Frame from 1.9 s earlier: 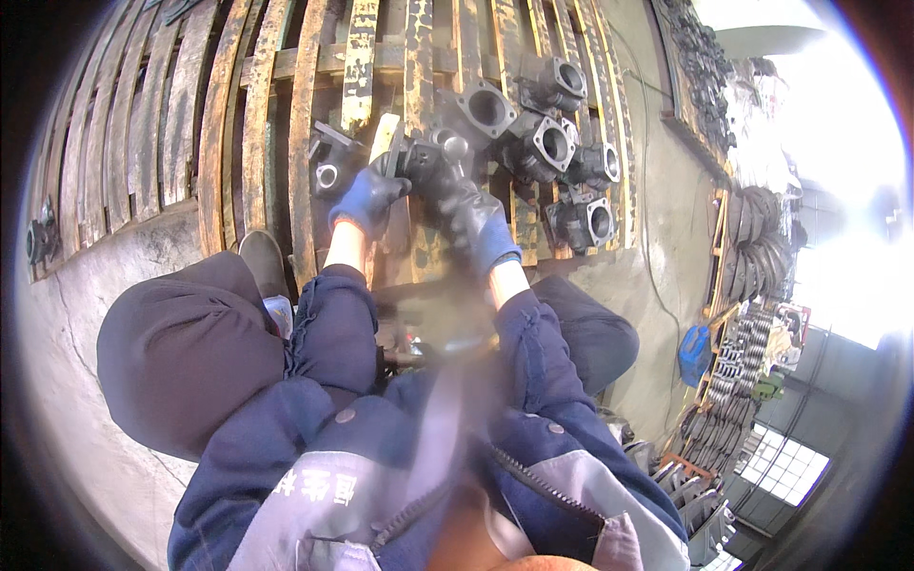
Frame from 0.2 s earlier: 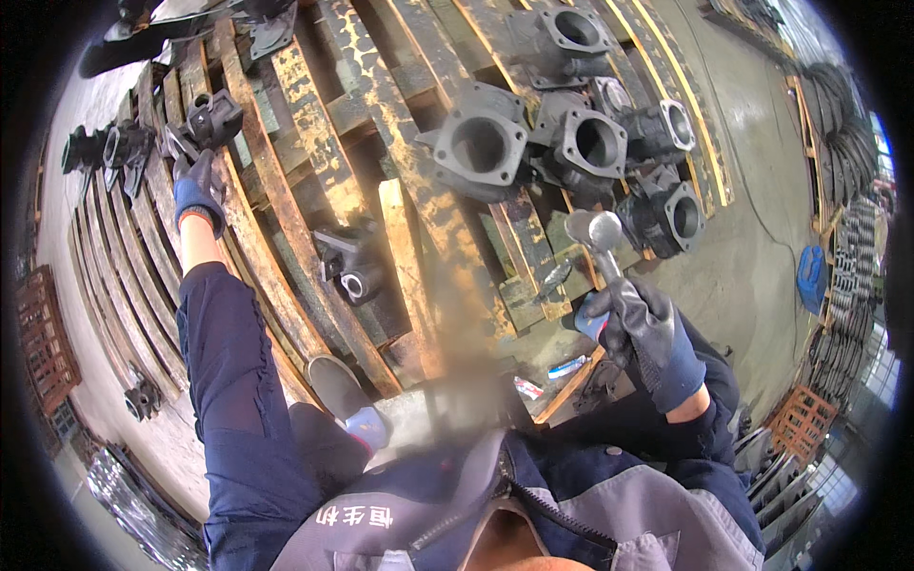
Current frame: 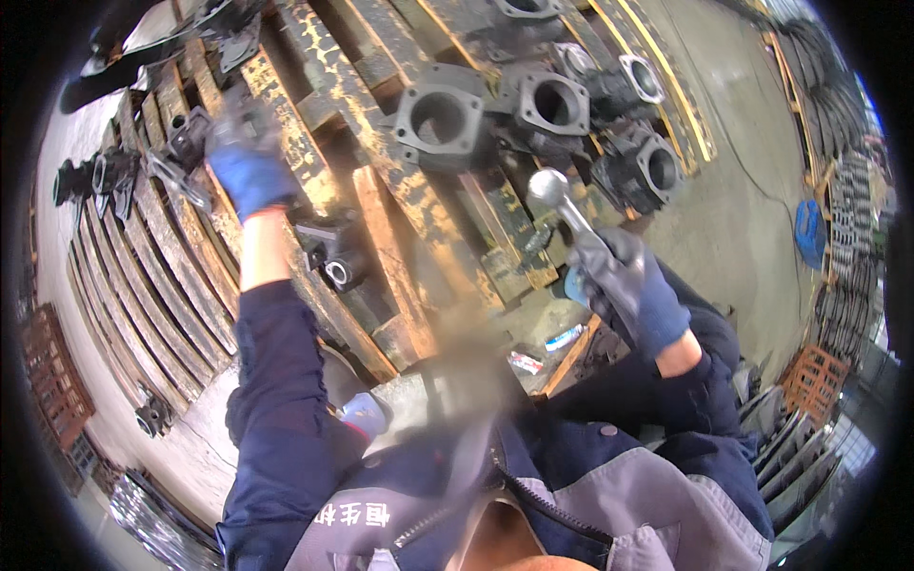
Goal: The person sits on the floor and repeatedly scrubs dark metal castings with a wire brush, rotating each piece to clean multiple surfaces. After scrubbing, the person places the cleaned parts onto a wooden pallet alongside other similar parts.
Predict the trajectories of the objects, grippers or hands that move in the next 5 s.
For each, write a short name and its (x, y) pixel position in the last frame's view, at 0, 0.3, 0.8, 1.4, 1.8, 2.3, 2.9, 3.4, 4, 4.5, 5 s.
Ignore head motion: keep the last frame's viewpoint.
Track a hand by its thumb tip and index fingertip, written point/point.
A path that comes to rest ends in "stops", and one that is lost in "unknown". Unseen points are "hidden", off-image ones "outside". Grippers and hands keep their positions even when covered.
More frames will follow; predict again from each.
dark metal flanged casting: (440, 120) (441, 114) (416, 207) (449, 219) (401, 213) (428, 198) (444, 168) (519, 161) (536, 160) (558, 155) (548, 151)
ball-peen hammer: (564, 207) (550, 203) (530, 182) (538, 206) (538, 206) hidden hidden hidden hidden hidden hidden
left hand: (269, 114)/(256, 101) (477, 153)/(443, 140) (352, 184)/(368, 166) (415, 181)/(409, 179) (441, 245)/(410, 240) (381, 218)/(373, 210) (386, 187)/(384, 174) (453, 137)/(455, 171) (462, 193)/(450, 153) (436, 172)/(438, 152) (455, 167)/(458, 156)
right hand: (581, 240)/(576, 261) (582, 214)/(586, 208) (556, 183)/(552, 179) (693, 145)/(678, 131) (591, 158)/(576, 158) (509, 225)/(494, 197) (510, 145)/(503, 136) (616, 109)/(608, 124) (641, 104)/(598, 117) (663, 113)/(604, 97) (640, 114)/(636, 101)

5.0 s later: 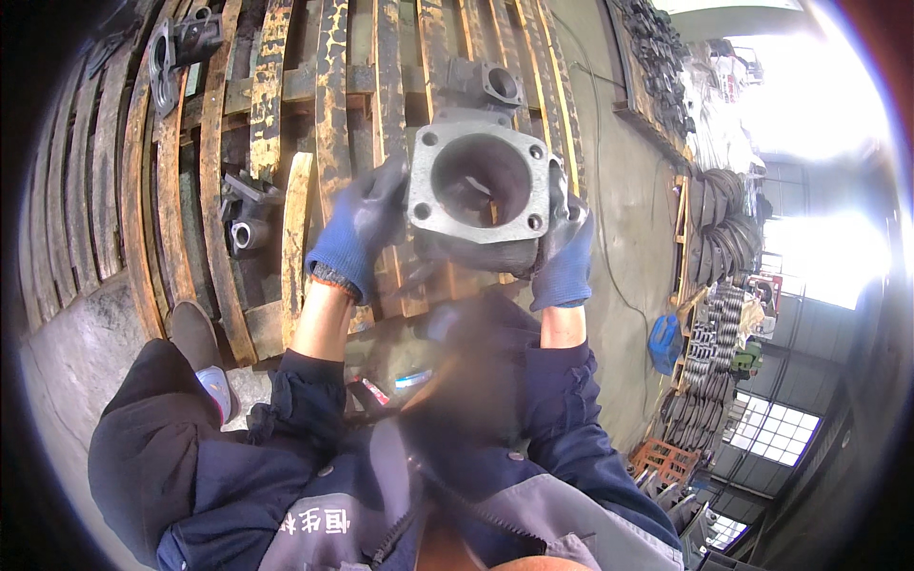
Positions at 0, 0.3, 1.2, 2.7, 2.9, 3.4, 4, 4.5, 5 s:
dark metal flanged casting: (478, 188) (456, 189) (472, 190) (387, 174) (359, 198) (359, 210) (362, 224) (334, 226) (333, 216)
left hand: (406, 173)/(402, 172) (404, 218)/(395, 185) (409, 192)/(413, 191) (325, 179)/(338, 158) (364, 203)/(364, 172) (341, 198)/(362, 183) (303, 172)/(300, 205) (296, 179)/(288, 179) (362, 248)/(351, 210)
right hand: (552, 187)/(550, 180) (548, 170)/(520, 210) (546, 169)/(538, 181) (446, 210)/(457, 172) (399, 242)/(419, 183) (385, 246)/(404, 203) (402, 219)/(408, 206) (377, 215)/(366, 219) (445, 216)/(438, 221)

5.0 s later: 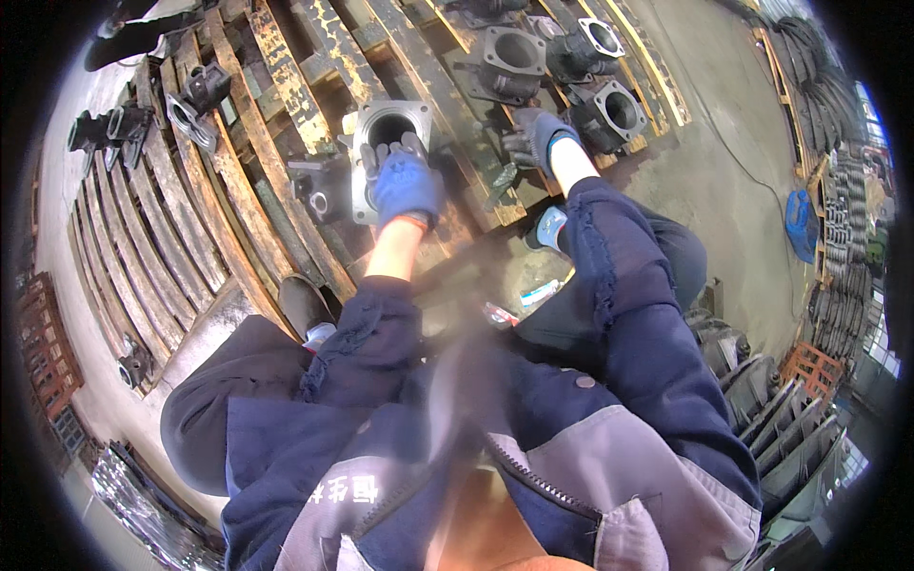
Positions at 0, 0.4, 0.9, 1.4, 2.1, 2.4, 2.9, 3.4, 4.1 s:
dark metal flanged casting: (391, 154) (393, 141) (383, 141) (416, 152) (419, 152) (420, 151) stops
ball-peen hammer: hidden hidden (510, 112) (423, 95) (454, 123) (454, 132) (441, 140) (445, 135) (464, 109)
left hand: (430, 172)/(408, 143) (385, 164)/(368, 146) (367, 170)/(366, 159) (391, 177)/(389, 153) (398, 177)/(392, 151) stops
right hand: (512, 117)/(509, 125) (476, 144)/(477, 137) (526, 111)/(524, 120) (445, 138)/(438, 143) (481, 157)/(470, 162) (496, 160)/(479, 167) (474, 166)/(472, 177) (468, 157)/(477, 165) (476, 141)/(485, 161)

